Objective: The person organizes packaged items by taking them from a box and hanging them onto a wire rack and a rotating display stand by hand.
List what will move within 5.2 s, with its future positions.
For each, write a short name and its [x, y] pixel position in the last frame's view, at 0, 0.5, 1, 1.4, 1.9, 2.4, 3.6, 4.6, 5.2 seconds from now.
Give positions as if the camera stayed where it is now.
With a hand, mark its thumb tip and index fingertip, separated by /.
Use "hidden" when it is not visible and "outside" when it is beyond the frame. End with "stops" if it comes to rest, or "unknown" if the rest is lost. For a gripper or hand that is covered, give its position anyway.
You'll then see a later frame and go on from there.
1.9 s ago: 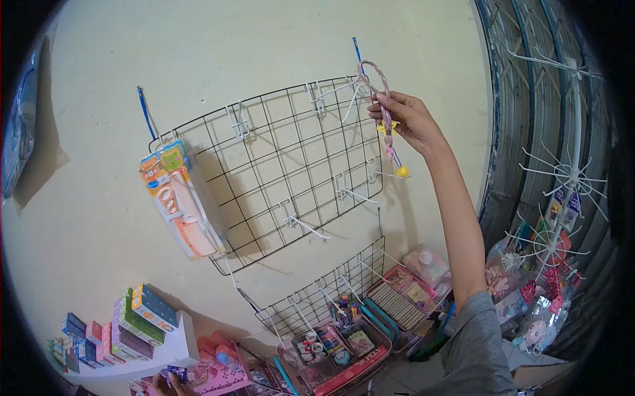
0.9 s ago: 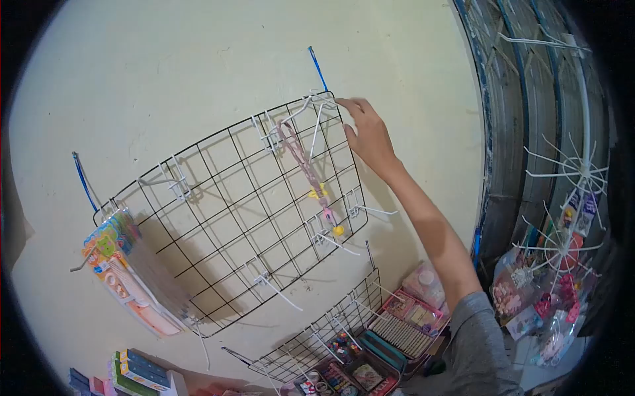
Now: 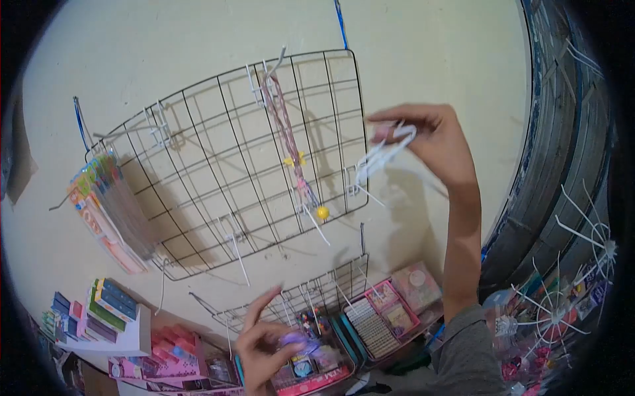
white wire display hook: [389, 150] [331, 305] [301, 325] [363, 243] [350, 55] [346, 61] [336, 68] hidden hidden
purple-header packet with brownish hair ties: [303, 346] [304, 337] [305, 328] [338, 329] [293, 331] [291, 331] [289, 340] [288, 305] hidden
left hand: [299, 344]/[288, 330] [337, 335]/[339, 323] [295, 329]/[284, 321] [318, 325]/[309, 316] [274, 330]/[261, 321] [270, 331]/[258, 325] [273, 337]/[259, 327] [201, 293]/[208, 285] [477, 371]/[487, 354]
right hand: [388, 131]/[376, 114] [341, 292]/[318, 279] [360, 357]/[340, 341] [436, 257]/[426, 253] [374, 48]/[365, 50] [366, 52]/[358, 54] [377, 90]/[388, 66] [309, 320]/[316, 297] unknown

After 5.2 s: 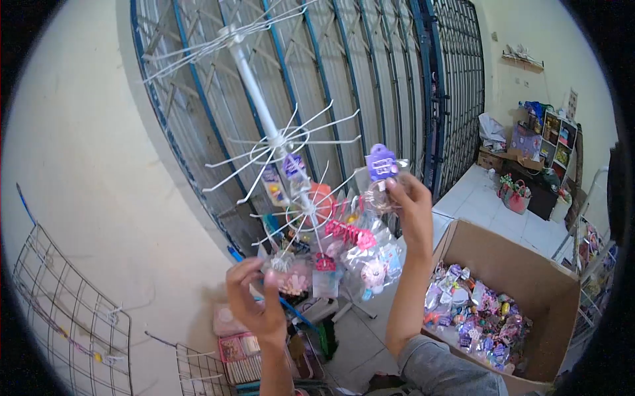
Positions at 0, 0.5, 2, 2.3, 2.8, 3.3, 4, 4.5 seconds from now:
purple-header packet with brownish hair ties: [383, 178] [367, 156] [308, 170] stops
purple-header packet with orange animal accessory: hidden hidden [441, 310] [449, 304] [448, 279] [406, 279] [351, 300] [256, 353]
purple-header packet with blue hair ties: hidden hidden hidden hidden hidden [431, 306] [383, 276] [291, 268]
left hand: [264, 273]/[249, 262] [313, 181]/[305, 168] [449, 277]/[452, 267] [443, 301]/[445, 290] [451, 287]/[446, 259] [410, 298]/[414, 276] [377, 302]/[360, 288] [281, 338]/[257, 333]
right hand: [388, 183]/[385, 182] [370, 161]/[366, 160] [455, 293]/[452, 282] [451, 310]/[451, 304] [474, 271]/[464, 273] [444, 312]/[441, 306] [403, 272]/[394, 272] [319, 259]/[302, 255]

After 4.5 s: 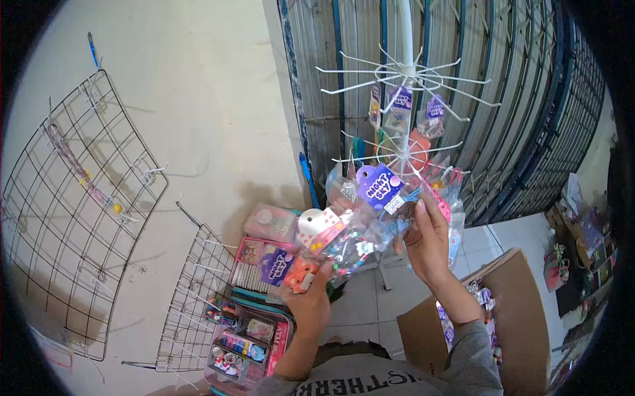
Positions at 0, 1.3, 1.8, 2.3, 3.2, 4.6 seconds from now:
purple-header packet with orange animal accessory: [292, 272] [298, 268] [298, 271] [308, 267] [351, 254] [338, 251]
purple-header packet with blue hair ties: [388, 198] [485, 143] [455, 140] [407, 114] stops
white-header packet of colorful beads: [337, 241] [341, 237] [338, 242] [348, 242] [497, 134] [506, 132]
left hand: [327, 267]/[304, 250] [328, 264]/[307, 254] [326, 267]/[305, 252] [338, 265]/[319, 250] [375, 261]/[362, 243] [362, 257]/[350, 241]
right hand: [421, 205]/[403, 190] [476, 147]/[475, 152] [454, 135]/[455, 139] [405, 203]/[402, 189] [502, 127]/[497, 127] [497, 150]/[502, 136]

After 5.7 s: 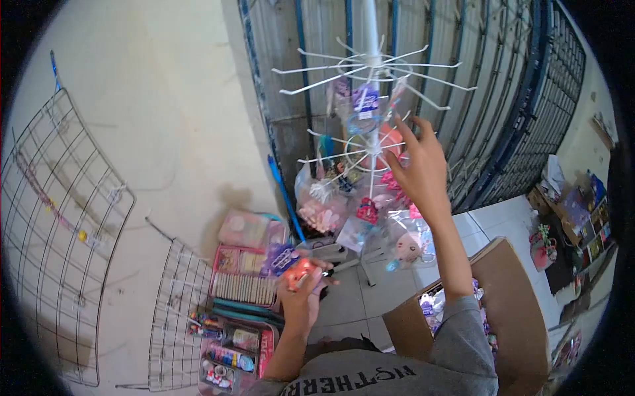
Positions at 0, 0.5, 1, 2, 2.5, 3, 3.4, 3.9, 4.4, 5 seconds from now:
purple-header packet with orange animal accessory: [295, 268] [328, 287] [475, 159] [459, 124] [394, 107] stops
left hand: [310, 271]/[310, 257] [280, 290]/[349, 271] [352, 132]/[335, 113] [325, 103]/[323, 102] [277, 93]/[275, 91] [400, 259]/[393, 243] [443, 283]/[447, 269] [441, 282]/[443, 273] [447, 284]/[448, 279] [502, 317]/[506, 290]
right hand: [395, 150]/[401, 119] [335, 282]/[330, 266] [481, 147]/[478, 157] [460, 106]/[453, 109] [399, 94]/[397, 101] [477, 283]/[475, 277] [418, 317]/[432, 300] [417, 319]/[424, 298] [430, 309]/[434, 299] [517, 297]/[518, 291]

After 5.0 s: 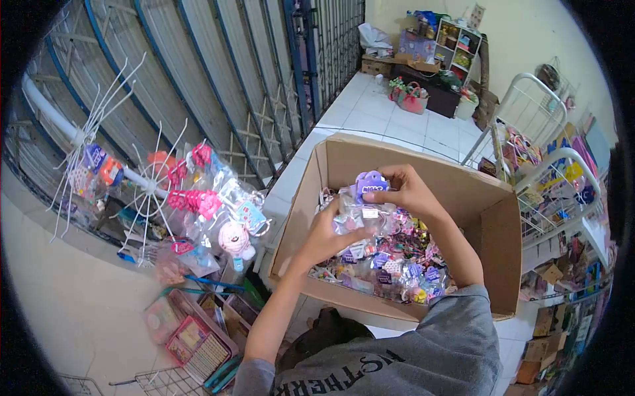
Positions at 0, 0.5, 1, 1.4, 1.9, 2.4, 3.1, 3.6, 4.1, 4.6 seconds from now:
purple-header packet with pink accessory: [369, 198] [392, 199] [371, 194] [339, 182] [124, 230] [76, 291] [92, 199] [80, 210] [87, 185] [73, 192]
purple-header clear accessory packet: hidden hidden [348, 189] [292, 193] [165, 290] [135, 344] [128, 306] [132, 295] [127, 283] [146, 269]
cow-print package with purple Hello mirror: [349, 218] [359, 246] [351, 248] [314, 250] [204, 314] [165, 348] [159, 319] [162, 310] [157, 304] [180, 299]
left hand: [370, 232]/[354, 197] [352, 222]/[374, 204] [358, 211]/[371, 206] [298, 207]/[326, 202] [170, 301]/[190, 285] [139, 348]/[145, 332] [131, 309]/[145, 296] [132, 300]/[147, 286] [129, 290]/[143, 275] [159, 280]/[166, 266]
right hand: [368, 200]/[365, 191] [382, 193]/[376, 174] [369, 189]/[368, 168] [358, 173]/[360, 169] [156, 194]/[159, 185] [80, 273]/[76, 264] [111, 180]/[114, 173] [99, 193]/[103, 186] [102, 170]/[107, 160] [136, 265]/[131, 251]

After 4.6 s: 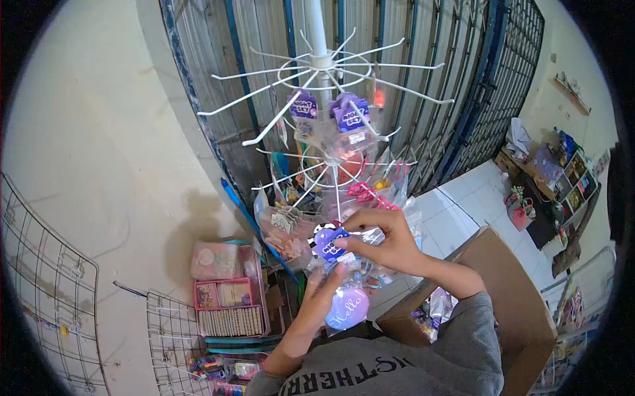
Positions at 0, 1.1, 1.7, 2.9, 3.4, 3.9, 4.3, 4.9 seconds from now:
purple-header clear accessory packet: [335, 249] [380, 166] hidden hidden hidden hidden hidden hidden
cow-print package with purple Hello mirror: [344, 295] [314, 283] [258, 296] hidden hidden hidden hidden hidden
left hand: [337, 266]/[346, 255] [301, 269]/[322, 257] [264, 304]/[269, 271] unknown
right hand: [344, 245]/[344, 226] [388, 151]/[385, 148] [347, 248]/[345, 225] unknown

